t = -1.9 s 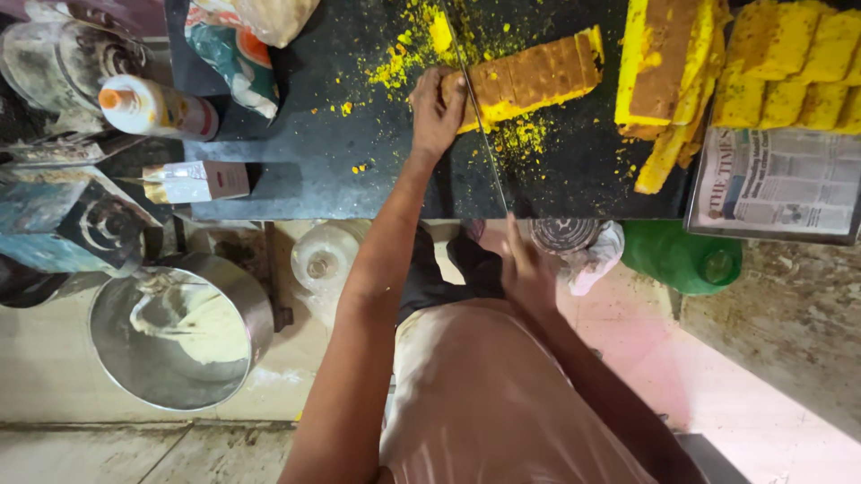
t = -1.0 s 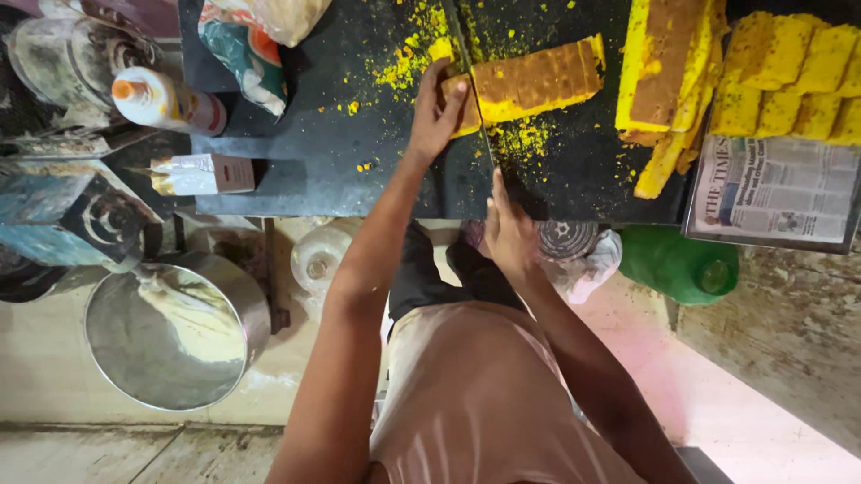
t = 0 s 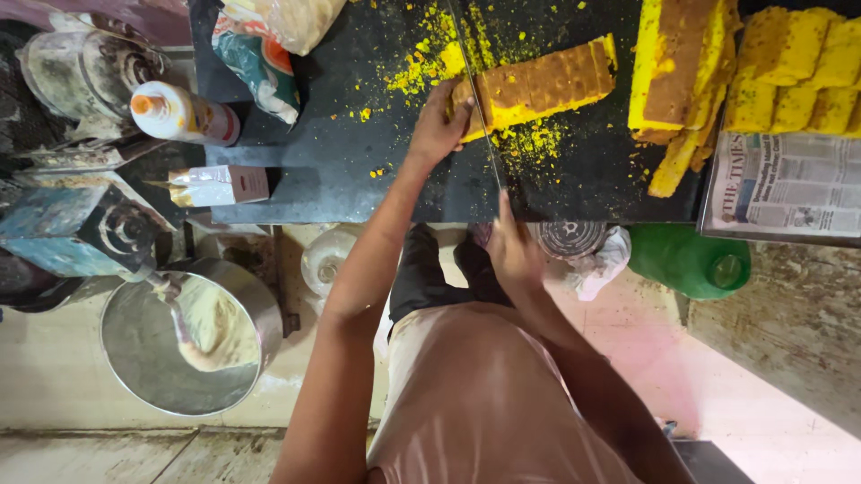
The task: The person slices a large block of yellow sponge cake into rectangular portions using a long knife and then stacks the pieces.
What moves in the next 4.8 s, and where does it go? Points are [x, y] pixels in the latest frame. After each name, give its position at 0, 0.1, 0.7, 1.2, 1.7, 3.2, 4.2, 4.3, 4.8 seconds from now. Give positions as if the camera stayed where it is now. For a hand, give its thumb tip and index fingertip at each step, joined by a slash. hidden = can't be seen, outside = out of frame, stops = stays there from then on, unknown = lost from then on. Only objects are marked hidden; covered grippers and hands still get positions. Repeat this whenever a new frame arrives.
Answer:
long knife with wooden handle: [488, 137] [478, 104] [490, 156] [469, 115] [476, 143] hidden outside stops
yellow cake portion: hidden hidden hidden hidden hidden hidden [781, 174] [772, 173] [757, 176]
left hand: [472, 98]/[461, 79] [472, 100]/[459, 83] [472, 103]/[462, 83] [460, 106]/[452, 82] [460, 111]/[449, 85] [466, 136]/[444, 97] [730, 214]/[747, 191] [638, 253]/[651, 234] [498, 279]/[516, 251]
right hand: [497, 218]/[505, 187] [489, 198]/[497, 163] [500, 234]/[507, 200] [476, 202]/[485, 167] [478, 224]/[485, 189] [561, 36]/[587, 32] [793, 183]/[797, 179] [775, 182]/[780, 178] [721, 133]/[737, 116]

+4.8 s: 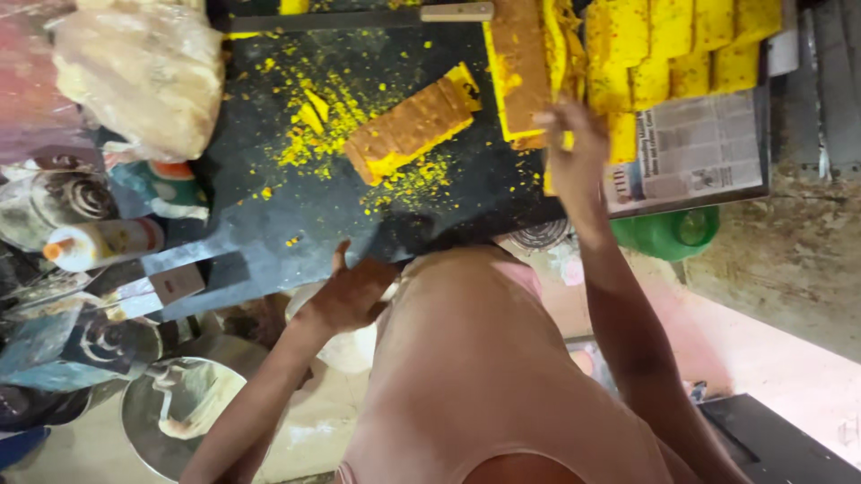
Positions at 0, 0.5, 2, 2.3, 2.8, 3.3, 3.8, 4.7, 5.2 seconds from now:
yellow cake portion: [452, 100] [473, 97] [661, 135] stops
yellow cake portion: hidden [442, 121] [425, 111] [496, 95] [679, 100] [628, 86] [630, 95] stops
yellow cake portion: hidden hidden hidden hidden hidden hidden [397, 132] [725, 136] [697, 122]
left hand: [389, 310]/[401, 279] [354, 314]/[381, 253] [357, 176]/[309, 148] [355, 176]/[314, 145] [523, 180]/[520, 131] [426, 184]/[390, 147] [361, 183]/[324, 166] [410, 164]/[363, 133] [394, 177]/[346, 157]
right hand: [541, 123]/[553, 102] [488, 93]/[499, 49] [413, 121]/[434, 73] [519, 94]/[520, 70] [683, 102]/[695, 79] [643, 82]/[653, 71] [384, 153]/[412, 95] [720, 143]/[732, 122] [705, 123]/[712, 133]

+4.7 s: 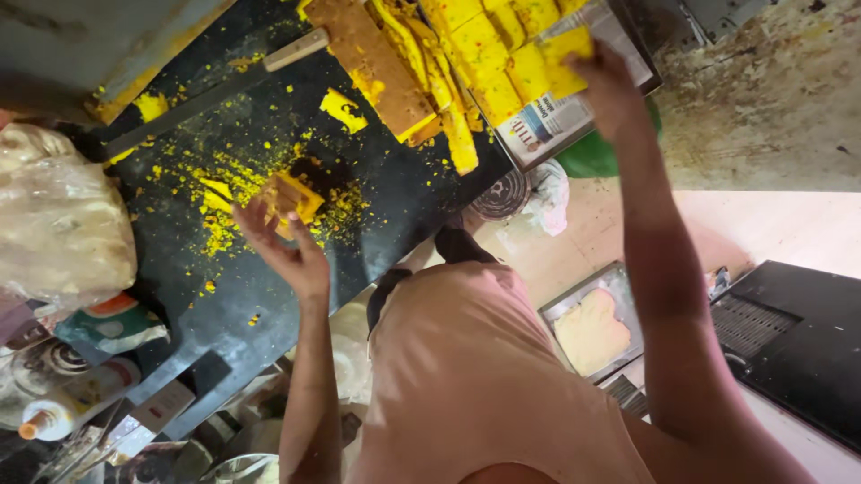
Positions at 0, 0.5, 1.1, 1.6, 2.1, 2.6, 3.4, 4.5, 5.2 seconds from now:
sliced yellow cake loaf: [289, 203] [289, 203] [263, 222] [264, 218] [304, 198] [425, 178] [533, 45] [508, 45] [508, 45]
long brown-topped yellow cake loaf: [371, 63] [371, 63] [371, 63] [371, 63] [371, 63] [371, 63] [371, 63] [362, 80] [373, 89]
yellow cake portion: [566, 60] [550, 54] [546, 82] stops
yellow cake portion: hidden hidden [272, 206] [288, 182] [526, 82] [593, 61] [590, 52] stops
left hand: [291, 217]/[232, 210] [287, 233]/[231, 236] [288, 234]/[220, 242] [267, 234]/[227, 223] [293, 208]/[285, 184] [418, 176]/[414, 147] [481, 70]/[451, 39] [287, 279]/[272, 266] [268, 227]/[248, 196]
right hand: [564, 69]/[568, 46] [557, 52]/[568, 57] [265, 216]/[260, 182] [293, 181]/[290, 150] [529, 88]/[528, 44] [598, 54]/[607, 41] [541, 48]/[553, 34] [343, 101]/[352, 18] [363, 100]/[387, 19]

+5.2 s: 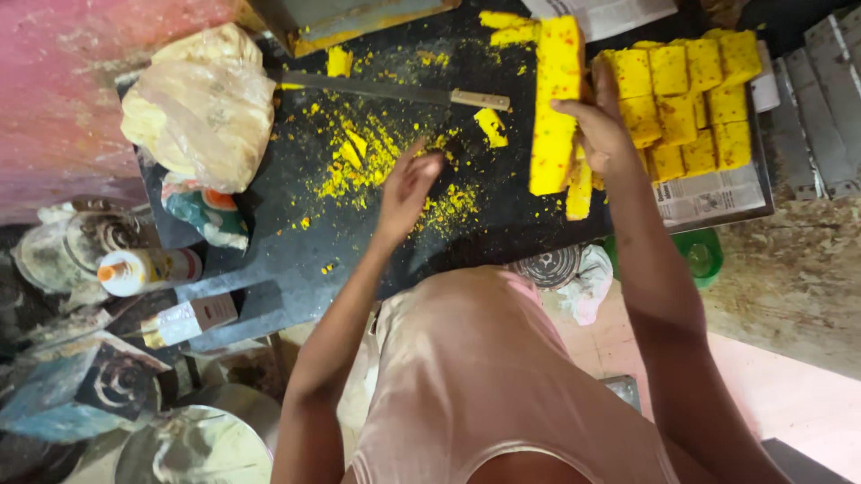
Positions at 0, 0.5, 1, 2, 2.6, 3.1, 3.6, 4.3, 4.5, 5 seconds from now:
long knife with wooden handle: [387, 90] [381, 98] [422, 126] [496, 177] [418, 255] [527, 174] [505, 188] [470, 205] [462, 205] [468, 214]
long brown-topped yellow cake loaf: [556, 105] [337, 186] [243, 288] [252, 279] [271, 262] [385, 217] [398, 197] [388, 193] stops
left hand: [433, 169]/[424, 140] [295, 188]/[353, 160] [182, 304]/[244, 249] [193, 285]/[275, 243] [214, 267]/[294, 246] [369, 172]/[402, 193] [423, 185]/[412, 152] [438, 165]/[425, 146] stops
right hand: [556, 106]/[597, 59] [428, 102]/[426, 78] [412, 113]/[413, 94] [489, 182]/[490, 156] [406, 269]/[407, 248] [531, 192]/[535, 169] [500, 194]/[501, 170] [485, 239]/[480, 198] [475, 230]/[468, 191] [484, 248]/[477, 206]

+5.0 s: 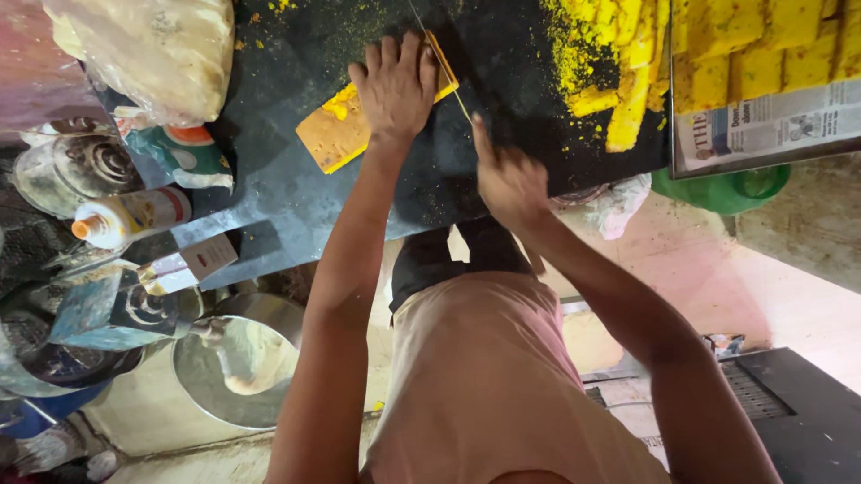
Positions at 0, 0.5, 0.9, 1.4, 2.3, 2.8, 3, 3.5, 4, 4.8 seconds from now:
long knife with wooden handle: [474, 124] [454, 99] [458, 99] [447, 113] [439, 101] [464, 139] [457, 115] [434, 107] [437, 120] [429, 111]
thin yellow cake end slice: [443, 59] [443, 59] [448, 48] [450, 21] stops
left hand: [426, 54]/[412, 40] [421, 55]/[406, 41] [420, 55]/[407, 41] [405, 57]/[386, 45] [402, 54]/[386, 45] [398, 54]/[381, 48] [394, 57]/[378, 49] [393, 59]/[376, 49] [388, 56]/[373, 47] [382, 62]/[366, 59]
right hand: [490, 169]/[481, 116] [483, 148]/[471, 101] [473, 128]/[470, 92] [460, 149]/[452, 107] [464, 145]/[448, 105] [473, 157]/[465, 126] [472, 159]/[468, 123] [453, 149]/[446, 112] [452, 151]/[443, 115] [441, 137]/[433, 98]

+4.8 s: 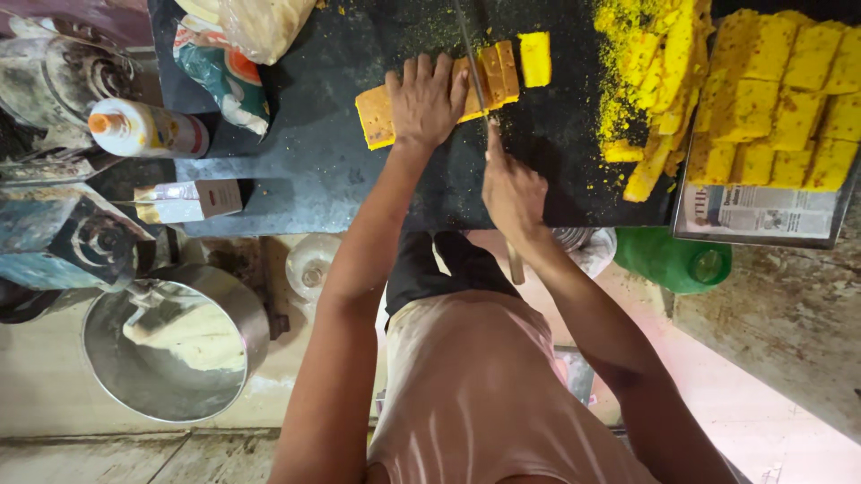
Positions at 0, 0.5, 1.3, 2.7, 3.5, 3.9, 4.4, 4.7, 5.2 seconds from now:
long knife with wooden handle: [490, 129] [486, 130] [482, 139] [473, 140] [467, 140] [473, 148] [477, 177] [473, 170] [455, 134]
left hand: [462, 73]/[444, 66] [461, 71]/[445, 64] [458, 73]/[444, 65] [448, 78]/[434, 64] [443, 82]/[428, 74] [441, 82]/[431, 68] [438, 79]/[428, 69] [438, 80]/[425, 66] [432, 85]/[419, 78]
right hand: [493, 156]/[499, 118] [489, 160]/[493, 121] [492, 178]/[494, 144] [478, 172]/[480, 135] [473, 167]/[478, 131] [481, 189]/[482, 153] [475, 183]/[477, 149] [477, 193]/[474, 158] [459, 160]/[462, 121]

